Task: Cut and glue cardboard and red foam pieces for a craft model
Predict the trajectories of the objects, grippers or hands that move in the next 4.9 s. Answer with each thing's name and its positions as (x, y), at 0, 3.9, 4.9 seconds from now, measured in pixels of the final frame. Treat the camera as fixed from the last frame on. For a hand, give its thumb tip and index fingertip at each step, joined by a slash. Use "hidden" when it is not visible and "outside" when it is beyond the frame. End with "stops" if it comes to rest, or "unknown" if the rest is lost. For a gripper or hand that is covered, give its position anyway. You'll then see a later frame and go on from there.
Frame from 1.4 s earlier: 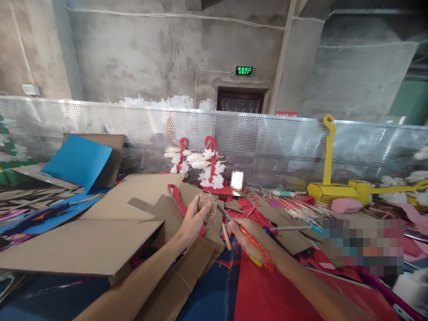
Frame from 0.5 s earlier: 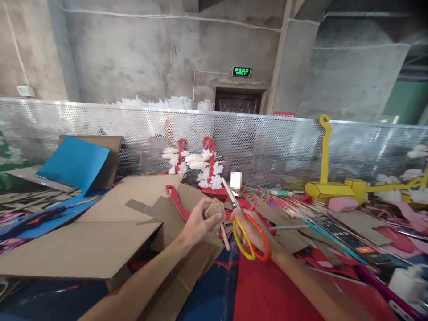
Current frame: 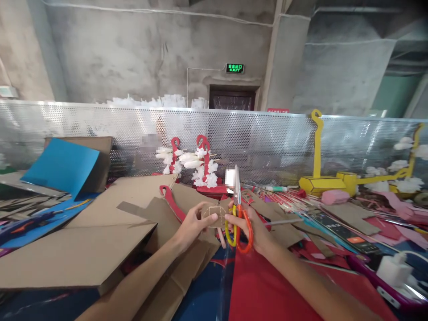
scissors with red and yellow handles: (238, 214) hidden (232, 232)
small cardboard hexagon: (216, 216) (189, 195) (188, 196)
left hand: (220, 217)/(218, 212) (195, 196)/(193, 195) (195, 195)/(195, 194)

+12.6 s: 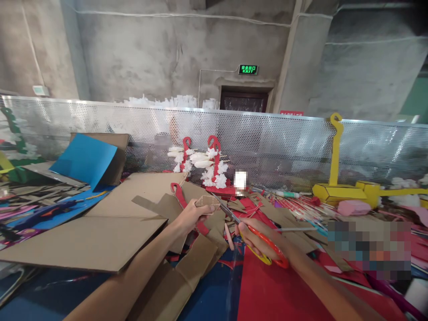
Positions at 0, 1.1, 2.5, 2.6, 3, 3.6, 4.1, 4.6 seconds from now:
scissors with red and yellow handles: hidden (249, 228) (246, 268) stops
small cardboard hexagon: (208, 204) (204, 199) (228, 235) (229, 237) (226, 236) (227, 225) (225, 221) (221, 213)
notched brown cardboard sheet: (183, 274) (183, 274) (177, 286) (178, 286) (189, 266) (207, 269) (204, 264) (206, 257)
left hand: (217, 209)/(215, 213) (212, 200)/(211, 202) (221, 234)/(212, 241) (217, 241)/(209, 245) (220, 214)/(214, 223) (229, 221)/(231, 209) (227, 218)/(231, 206) (223, 210)/(225, 199)

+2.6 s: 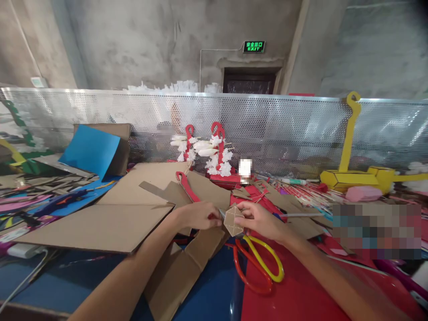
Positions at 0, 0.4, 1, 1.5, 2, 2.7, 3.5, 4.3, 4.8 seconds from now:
small cardboard hexagon: (233, 221) (231, 220) (232, 210) (230, 206) (226, 199) (228, 200) (229, 199) (228, 204) (219, 197)
notched brown cardboard sheet: (186, 265) (196, 248) (213, 250) (210, 246) (212, 240) (215, 239) (214, 232) (211, 241) (206, 231)
left hand: (222, 225)/(215, 229) (225, 200)/(219, 208) (234, 207)/(235, 195) (232, 203)/(236, 192) (228, 196)/(229, 185) (229, 197)/(231, 186) (234, 198)/(233, 197) (232, 202)/(233, 201) (222, 196)/(222, 196)
right hand: (233, 220)/(233, 217) (231, 220)/(232, 213) (236, 208)/(237, 198) (236, 207)/(235, 195) (234, 207)/(230, 207) (232, 206)/(234, 211) (234, 204)/(236, 208) (234, 204)/(238, 206) (235, 218)/(234, 216)

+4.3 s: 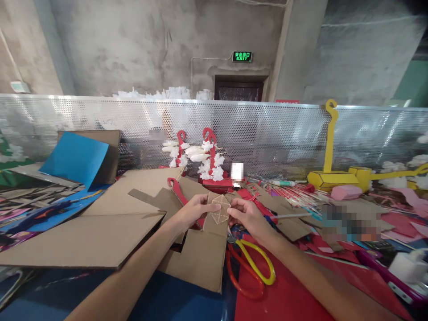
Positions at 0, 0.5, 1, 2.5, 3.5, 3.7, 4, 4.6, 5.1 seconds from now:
small cardboard hexagon: (220, 210) (211, 202) (209, 201) (214, 209) (214, 208) (214, 208) (213, 206) (209, 194) (208, 188)
notched brown cardboard sheet: (203, 249) (198, 239) (198, 238) (198, 244) (195, 244) (195, 244) (195, 243) (205, 236) (222, 230)
pale pink pen: hidden (225, 218) (222, 202) (237, 206) (215, 186) (226, 180) (222, 180) (227, 186) (223, 181)
left hand: (223, 208)/(225, 206) (214, 202)/(214, 202) (212, 199)/(212, 200) (218, 208)/(217, 208) (217, 207)/(214, 209) (217, 206)/(217, 208) (217, 205)/(215, 207) (211, 193)/(210, 191) (211, 188)/(208, 185)
right hand: (226, 209)/(230, 211) (229, 223)/(227, 221) (213, 203)/(215, 203) (232, 209)/(226, 214) (212, 190)/(212, 197) (224, 184)/(226, 190) (217, 181)/(215, 188) (220, 188)/(225, 189) (214, 191)/(224, 184)

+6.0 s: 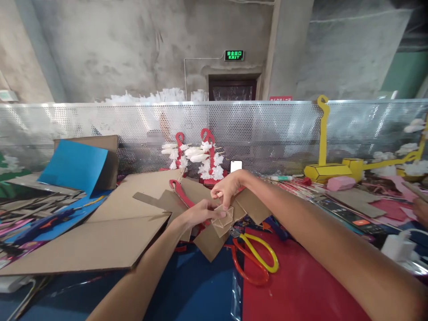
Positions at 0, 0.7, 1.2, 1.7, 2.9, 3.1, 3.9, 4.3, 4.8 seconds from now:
small cardboard hexagon: (223, 216) (209, 194) (212, 196) (213, 197) (213, 197) (217, 200) (218, 200) (218, 206) (218, 208)
notched brown cardboard sheet: (249, 205) (222, 173) (226, 175) (231, 176) (233, 175) (240, 176) (242, 177) (250, 184) (249, 186)
pale pink pen: (218, 194) (234, 198) (230, 204) (237, 199) (235, 203) (240, 190) (242, 191) (232, 198) (229, 202)
left hand: (227, 218)/(220, 222) (214, 191)/(213, 193) (216, 193)/(216, 195) (218, 195)/(218, 197) (218, 195)/(217, 198) (223, 199)/(221, 200) (224, 201)/(222, 202) (225, 207)/(223, 209) (221, 208)/(221, 211)
right hand: (229, 215)/(220, 198) (228, 199)/(223, 200) (226, 207)/(221, 208) (233, 199)/(228, 201) (231, 203)/(228, 206) (235, 191)/(232, 191) (236, 190)/(231, 193) (227, 199)/(222, 201) (227, 203)/(221, 204)

